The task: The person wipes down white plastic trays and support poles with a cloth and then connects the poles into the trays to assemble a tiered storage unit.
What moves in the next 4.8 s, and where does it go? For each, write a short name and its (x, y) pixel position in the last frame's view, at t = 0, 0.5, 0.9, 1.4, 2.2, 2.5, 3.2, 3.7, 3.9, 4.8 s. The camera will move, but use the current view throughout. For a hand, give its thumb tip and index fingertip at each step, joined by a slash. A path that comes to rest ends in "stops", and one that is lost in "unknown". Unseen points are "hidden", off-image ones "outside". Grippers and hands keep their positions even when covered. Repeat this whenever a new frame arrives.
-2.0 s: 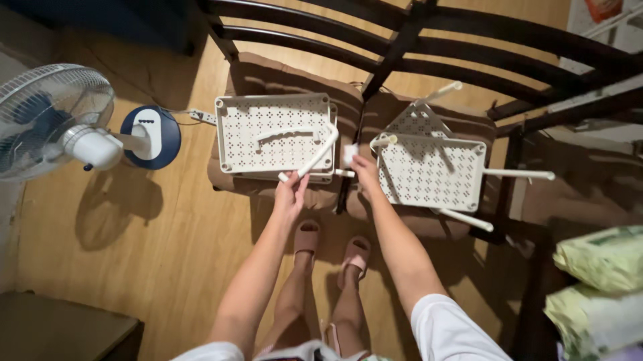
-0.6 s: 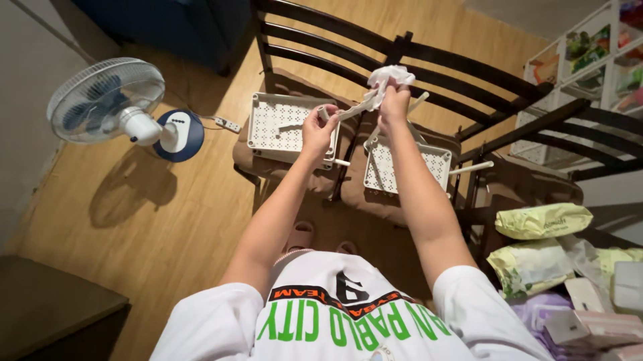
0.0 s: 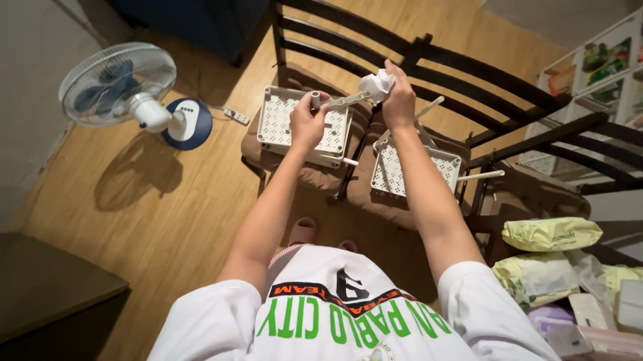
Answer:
white plastic handle: (345, 100) (318, 120) (311, 128) (317, 145) stops
white wiping cloth: (376, 85) (374, 108) (373, 144) (452, 201) (452, 230) (452, 206) (434, 201) (442, 207) (472, 191) (446, 125)
white perforated plastic tray: (416, 172) (416, 172) (416, 172) (416, 172) (423, 182) (429, 181) (427, 183) (436, 176) (444, 159) (466, 136)
left hand: (327, 106)/(326, 100) (293, 125)/(288, 116) (310, 126)/(284, 121) (372, 168)/(363, 163) (392, 190)/(386, 186) (394, 185)/(385, 181) (394, 194)/(379, 191) (404, 173)/(402, 163) (400, 162)/(401, 144) (399, 124)/(402, 117)
right hand: (388, 81)/(387, 61) (382, 107)/(383, 100) (384, 143)/(383, 141) (451, 191)/(457, 192) (446, 221)/(452, 214) (456, 197)/(464, 195) (446, 194)/(448, 190) (458, 203)/(466, 198) (484, 193)/(499, 187) (439, 134)/(449, 111)

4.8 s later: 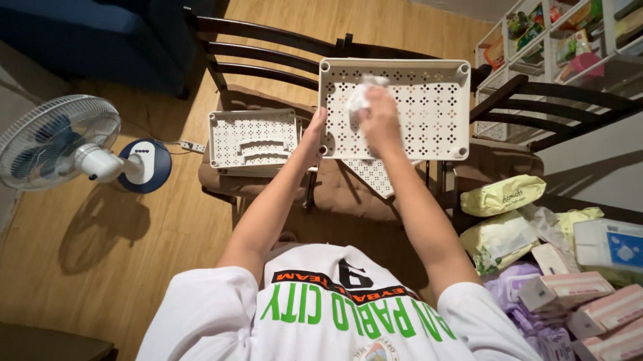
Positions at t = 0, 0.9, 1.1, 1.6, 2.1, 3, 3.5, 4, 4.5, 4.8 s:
white wiping cloth: (362, 97) (347, 110) (343, 116) (356, 119) (350, 124) (399, 124) (378, 135) (371, 121) (345, 135) (347, 159)
white perforated plastic tray: (395, 109) (406, 130) (397, 116) (385, 103) (394, 115) (401, 125) (390, 120) (391, 123) (389, 128) (378, 113)
left hand: (324, 108)/(329, 103) (333, 113)/(341, 126) (329, 107)/(337, 118) (316, 102)/(328, 101) (337, 115)/(340, 107) (335, 112)/(345, 114) (325, 108)/(338, 114) (326, 110)/(338, 119) (324, 114)/(335, 120) (312, 100)/(323, 103)
right hand: (358, 106)/(361, 83) (344, 116)/(344, 114) (349, 131)/(337, 122) (348, 125)/(347, 112) (358, 113)/(364, 98) (340, 113)/(353, 86) (329, 120)/(325, 100) (330, 113)/(338, 89) (326, 137)/(329, 119) (340, 168)/(331, 154)

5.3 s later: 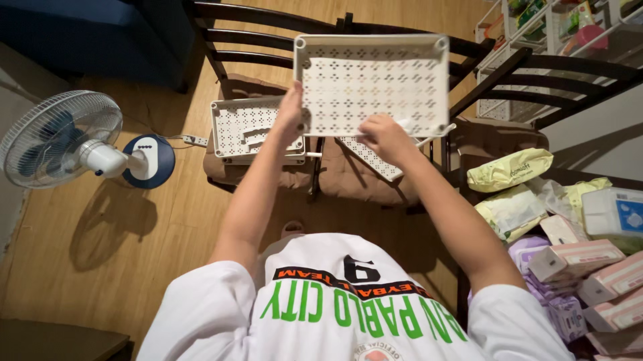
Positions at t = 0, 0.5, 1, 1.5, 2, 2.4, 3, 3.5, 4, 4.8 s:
white wiping cloth: (404, 125) (371, 129) hidden hidden hidden (350, 126) (335, 122) (321, 118) (319, 124) (341, 128)
white perforated plastic tray: (372, 86) (375, 95) (337, 64) (314, 63) (322, 67) (319, 67) (359, 57) (362, 68) (368, 73) (354, 81)
left hand: (297, 82)/(317, 86) (305, 84)/(321, 91) (319, 91)/(332, 98) (278, 79)/(288, 80) (280, 78)/(293, 78) (275, 73)/(293, 79) (300, 84)/(328, 96) (304, 80)/(313, 80) (295, 79)/(314, 79) (284, 80)/(307, 84)
right hand: (359, 141)/(365, 135) (337, 148)/(335, 138) (337, 123)/(343, 124) (339, 130)/(340, 125) (327, 141)/(328, 138) (340, 139)/(352, 132) (333, 130)/(334, 119) (336, 127)/(337, 118) (324, 132)/(315, 121) (336, 142)/(351, 134)

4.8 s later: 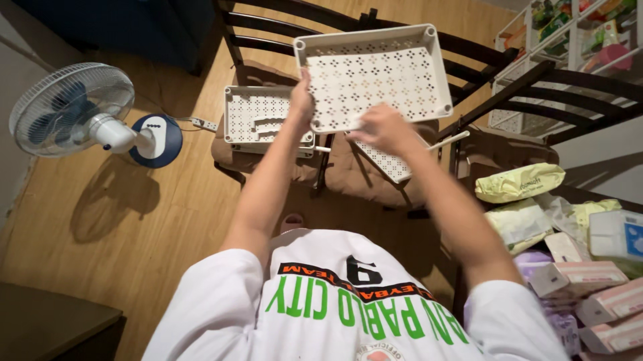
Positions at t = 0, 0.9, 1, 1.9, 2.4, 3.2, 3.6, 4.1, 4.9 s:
white wiping cloth: (356, 125) (384, 99) (389, 95) (334, 94) (331, 75) (392, 67) (400, 72) (354, 95) (415, 78)
white perforated plastic tray: (373, 79) (369, 70) (389, 90) (404, 94) (396, 93) (396, 96) (385, 85) (397, 83) (403, 106)
left hand: (303, 71)/(325, 77) (299, 70)/(320, 76) (313, 77)/(332, 86) (327, 85)/(338, 84) (328, 75)/(340, 74) (323, 75)/(337, 79) (311, 76)/(322, 70) (318, 81)/(332, 78) (332, 90)/(344, 87)
right hand: (349, 139)/(365, 133) (378, 112)/(383, 118) (390, 82)/(392, 85) (341, 107)/(339, 107) (334, 94)/(326, 86) (383, 70)/(380, 68) (397, 82)/(392, 75) (356, 102)/(358, 103) (414, 79)/(414, 69)

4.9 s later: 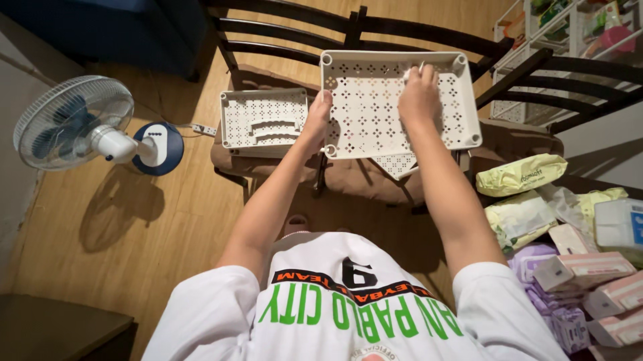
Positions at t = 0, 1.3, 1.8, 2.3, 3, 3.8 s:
white wiping cloth: (410, 75) (327, 113) (323, 128) (337, 120) (380, 123) (335, 134)
white perforated plastic tray: (399, 104) (392, 84) (376, 90) (376, 88) (351, 83) (321, 55)
left hand: (326, 92)/(339, 88) (312, 77)/(327, 77) (304, 73)/(318, 74) (308, 72)/(324, 78) (278, 66)/(299, 74) (282, 77)/(294, 77)
right hand: (408, 77)/(408, 66) (328, 118)/(326, 119) (321, 132)/(322, 129) (330, 132)/(331, 118) (366, 130)/(376, 125) (332, 139)/(334, 129)

